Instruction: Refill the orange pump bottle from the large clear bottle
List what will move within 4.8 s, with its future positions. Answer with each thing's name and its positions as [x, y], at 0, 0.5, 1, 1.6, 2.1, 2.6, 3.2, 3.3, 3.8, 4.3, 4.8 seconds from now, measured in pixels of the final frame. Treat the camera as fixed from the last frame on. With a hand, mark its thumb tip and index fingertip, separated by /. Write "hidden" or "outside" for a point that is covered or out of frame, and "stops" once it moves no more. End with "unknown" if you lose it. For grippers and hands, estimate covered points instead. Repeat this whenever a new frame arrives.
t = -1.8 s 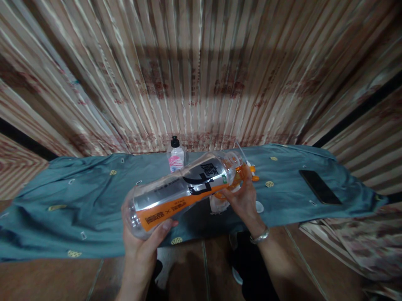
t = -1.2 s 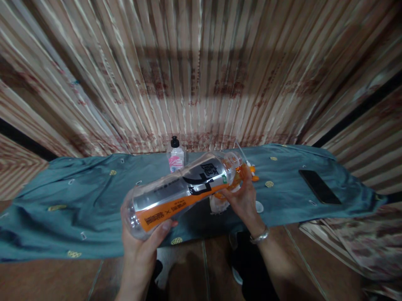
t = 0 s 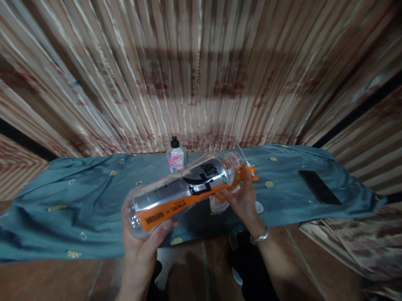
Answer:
large clear bottle with silver and orange label: [178, 194] [178, 194] [179, 193] [180, 190] stops
left hand: [171, 213]/[142, 191] [172, 212]/[143, 191] [173, 211]/[145, 192] [172, 209]/[149, 191] [172, 207]/[150, 185] [172, 206]/[151, 187] [176, 209]/[155, 186] [177, 211]/[156, 186] [173, 217]/[154, 190] [171, 213]/[157, 190] [171, 212]/[157, 192]

